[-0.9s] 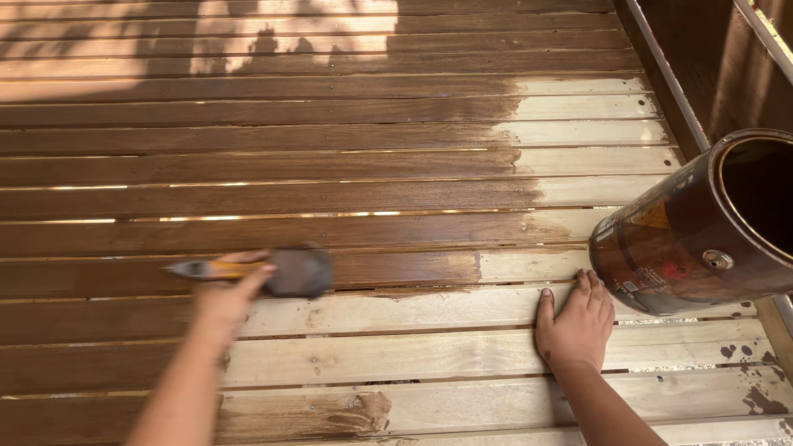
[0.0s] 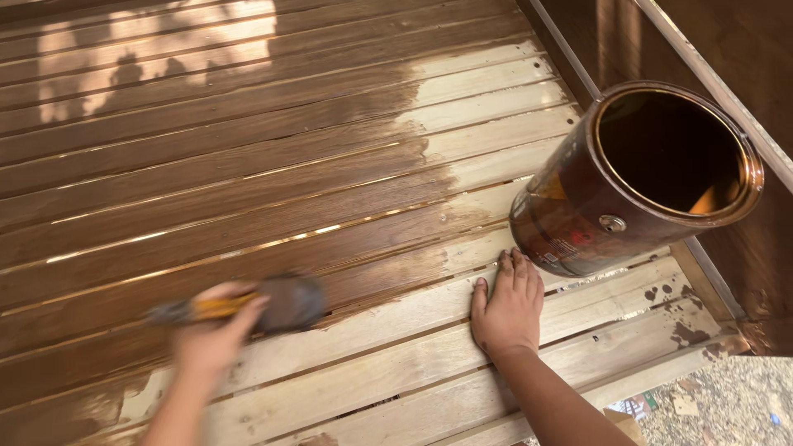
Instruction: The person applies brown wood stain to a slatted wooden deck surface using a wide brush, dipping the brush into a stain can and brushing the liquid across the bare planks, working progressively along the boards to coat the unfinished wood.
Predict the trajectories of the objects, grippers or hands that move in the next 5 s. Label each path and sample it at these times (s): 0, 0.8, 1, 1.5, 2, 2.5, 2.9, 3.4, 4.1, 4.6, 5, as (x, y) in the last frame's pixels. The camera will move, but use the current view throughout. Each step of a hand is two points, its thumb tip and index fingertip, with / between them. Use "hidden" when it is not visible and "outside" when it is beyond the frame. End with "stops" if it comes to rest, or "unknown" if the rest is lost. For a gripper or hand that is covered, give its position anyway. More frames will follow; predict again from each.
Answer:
wide paintbrush with yellow and grey handle: (252, 306) (216, 327) (280, 308) (279, 311) (412, 260) (169, 316) (349, 272) (224, 307) (383, 247) (214, 314) (387, 253)
left hand: (262, 300)/(251, 288) (218, 313)/(211, 306) (286, 298)/(294, 295) (290, 301)/(294, 293) (421, 250)/(424, 247) (198, 303)/(203, 296) (371, 271)/(369, 275) (233, 294)/(237, 285) (398, 246)/(400, 248) (219, 300)/(224, 289) (394, 246)/(399, 241)

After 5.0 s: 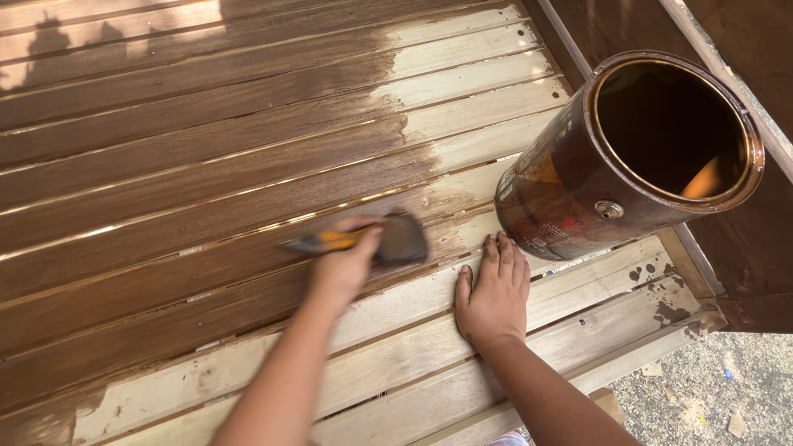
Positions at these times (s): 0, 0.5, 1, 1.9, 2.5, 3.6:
wide paintbrush with yellow and grey handle: (367, 240) (278, 291) (376, 261) (357, 273) (71, 363) (18, 388)
left hand: (374, 234)/(379, 228) (295, 282)/(299, 270) (395, 251)/(398, 243) (370, 269)/(371, 255) (96, 364)/(95, 356) (39, 406)/(50, 373)
right hand: (466, 268)/(495, 234) (467, 268)/(495, 235) (466, 267)/(496, 235) (468, 266)/(497, 233) (470, 261)/(496, 230) (475, 251)/(499, 224)

